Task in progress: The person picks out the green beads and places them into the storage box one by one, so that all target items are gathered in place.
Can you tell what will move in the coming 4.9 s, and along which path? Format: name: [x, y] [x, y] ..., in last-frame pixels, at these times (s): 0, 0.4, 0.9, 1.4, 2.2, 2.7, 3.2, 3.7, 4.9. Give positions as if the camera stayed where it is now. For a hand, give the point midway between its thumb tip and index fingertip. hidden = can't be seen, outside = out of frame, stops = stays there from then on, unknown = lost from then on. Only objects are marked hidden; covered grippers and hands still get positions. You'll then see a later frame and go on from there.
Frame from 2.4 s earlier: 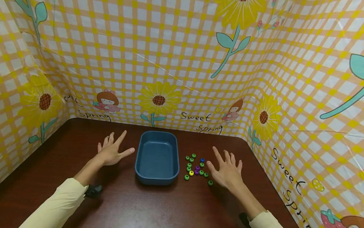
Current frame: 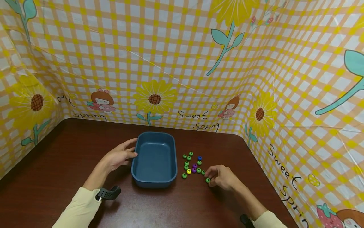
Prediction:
blue plastic storage box: [154, 160] [155, 161] [154, 163] [153, 166] stops
green bead: [208, 180] [208, 180] [206, 180] [205, 181] [192, 160] [179, 148] [170, 144] [170, 146] [169, 147]
right hand: [217, 180] [217, 180] [215, 181] [214, 181] [201, 161] [189, 148] [180, 144] [179, 145] [179, 147]

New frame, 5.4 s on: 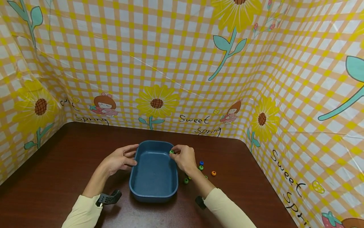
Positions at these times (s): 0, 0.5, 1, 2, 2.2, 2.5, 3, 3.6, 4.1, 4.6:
green bead: [171, 152] [163, 155] stops
right hand: [180, 151] [180, 151] [180, 151] [181, 149] [186, 152] [193, 159] [197, 172] [195, 176] [196, 179] [195, 179]

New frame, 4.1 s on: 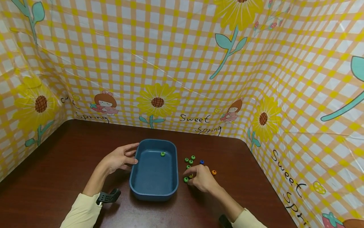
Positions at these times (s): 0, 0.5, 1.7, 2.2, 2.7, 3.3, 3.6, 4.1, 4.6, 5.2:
green bead: [186, 179] [186, 179] [184, 157] [178, 149] [171, 149] [169, 151] stops
right hand: [196, 178] [195, 179] [193, 157] [187, 149] [180, 149] [178, 149] stops

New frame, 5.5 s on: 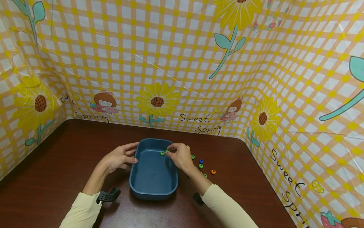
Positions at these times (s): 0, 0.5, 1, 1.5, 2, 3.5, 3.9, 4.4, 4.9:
right hand: [176, 150] [177, 150] [176, 150] [184, 146] [193, 153] [214, 170] stops

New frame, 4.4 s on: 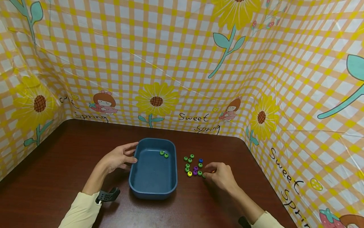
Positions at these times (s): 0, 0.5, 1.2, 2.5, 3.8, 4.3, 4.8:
green bead: [204, 175] [204, 175] [205, 175] [204, 171] [188, 159] [182, 156] [172, 155]
right hand: [213, 170] [213, 171] [213, 174] [214, 170] [198, 158] [191, 156] [182, 154]

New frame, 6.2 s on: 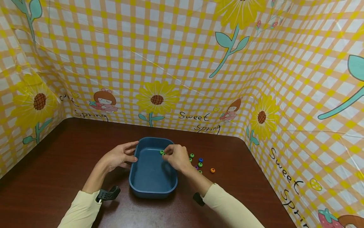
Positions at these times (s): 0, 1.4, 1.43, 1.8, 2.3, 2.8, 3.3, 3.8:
right hand: [173, 154] [172, 154] [173, 153] [177, 151] [187, 151] [195, 154] [202, 157] [207, 158]

